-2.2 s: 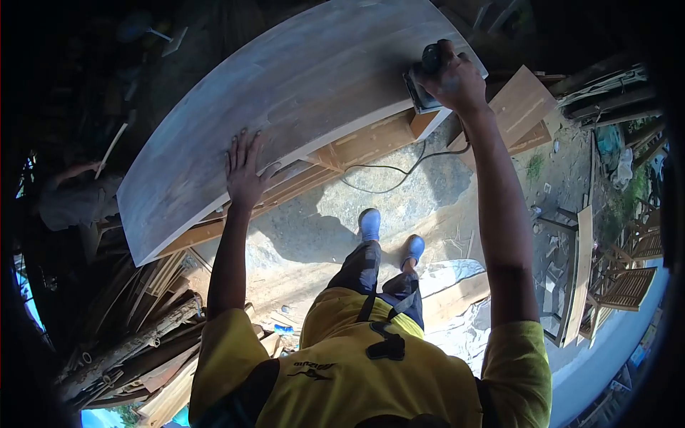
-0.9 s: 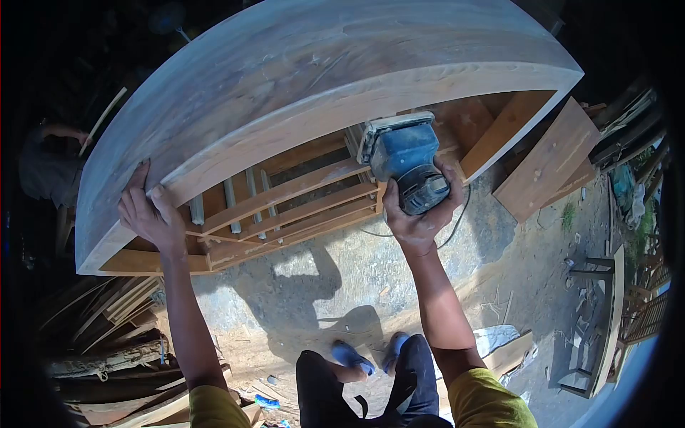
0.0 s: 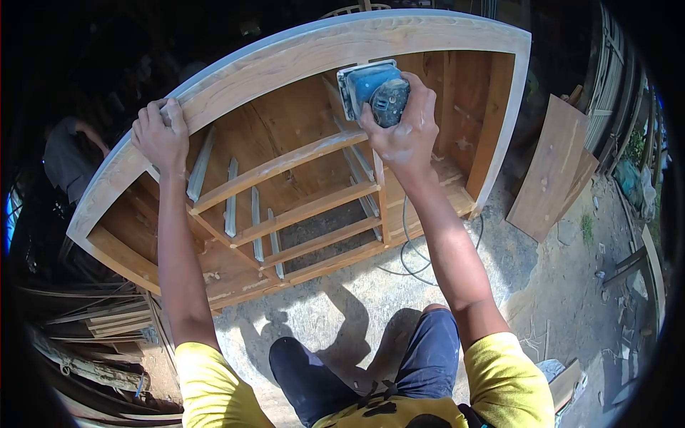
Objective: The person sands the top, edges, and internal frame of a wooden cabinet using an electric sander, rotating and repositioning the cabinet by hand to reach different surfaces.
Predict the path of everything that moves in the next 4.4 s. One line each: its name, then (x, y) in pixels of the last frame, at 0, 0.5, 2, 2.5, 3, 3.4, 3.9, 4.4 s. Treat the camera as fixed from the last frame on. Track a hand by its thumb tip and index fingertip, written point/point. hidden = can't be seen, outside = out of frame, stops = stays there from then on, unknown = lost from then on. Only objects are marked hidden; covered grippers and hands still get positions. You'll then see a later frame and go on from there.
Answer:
blue electric palm sander: (375, 93) (391, 198) (394, 222) (386, 228) (387, 249) (390, 247) (391, 251) (388, 208)
left hand: (173, 101)/(166, 102) (170, 100)/(161, 100) (163, 98)/(151, 100) (154, 99)/(143, 104) (152, 100)/(140, 106) (152, 101)/(141, 107) (157, 101)/(144, 105) (164, 102)/(153, 103)
right hand: (369, 109)/(404, 75) (386, 211)/(412, 194) (390, 229)/(418, 224) (382, 236)/(406, 237) (388, 253)/(400, 259) (388, 251)/(405, 255) (392, 253)/(401, 261) (379, 220)/(410, 208)

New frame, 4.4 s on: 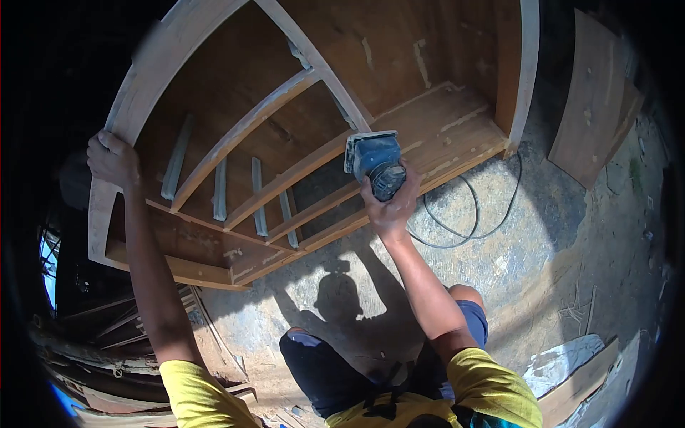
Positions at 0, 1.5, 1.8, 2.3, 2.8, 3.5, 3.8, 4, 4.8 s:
blue electric palm sander: (376, 162) (221, 165) (248, 152) (169, 229) (205, 198) (233, 162) (211, 182) (292, 122) (273, 114)
left hand: (104, 131)/(101, 133) (120, 180)/(91, 169) (115, 200)/(88, 191) stops
right hand: (368, 179)/(405, 158) (235, 187)/(219, 151) (256, 169)/(255, 131) (187, 247)/(161, 226) (217, 214)/(204, 190) (239, 182)/(239, 142) (231, 209)/(207, 173) (295, 151)/(304, 104) (269, 145)/(279, 90)

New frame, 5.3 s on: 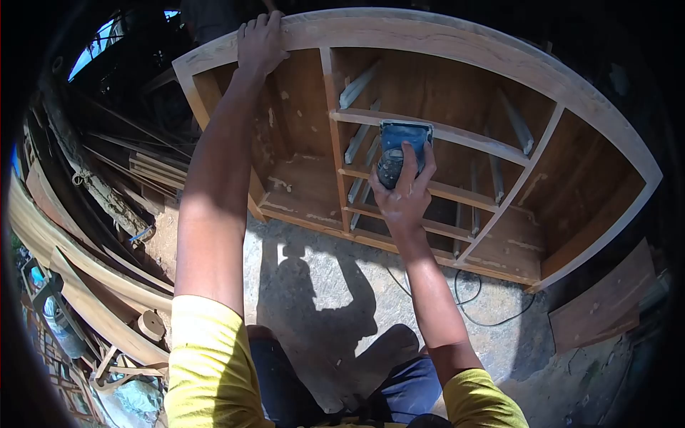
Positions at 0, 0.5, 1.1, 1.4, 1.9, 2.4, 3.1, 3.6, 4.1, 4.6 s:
blue electric palm sander: (401, 150) (332, 155) (288, 99) (288, 112) (293, 96) (309, 152) (497, 148) (482, 123) (418, 71) (490, 94)
left hand: (283, 51)/(278, 16) (285, 51)/(274, 17) (287, 50)/(275, 15) (287, 49)/(274, 15) (289, 47)/(276, 15) (287, 49)/(277, 16) (286, 48)/(280, 14) (289, 54)/(285, 17) (407, 79)/(404, 77) (503, 99)/(466, 75)
right hand: (373, 169)/(406, 141) (325, 168)/(348, 145) (286, 115)/(294, 85) (288, 129)/(292, 102) (290, 115)/(299, 88) (300, 170)/(313, 150) (504, 140)/(543, 138) (477, 95)/(508, 105) (396, 56)/(436, 67) (531, 113)/(523, 111)

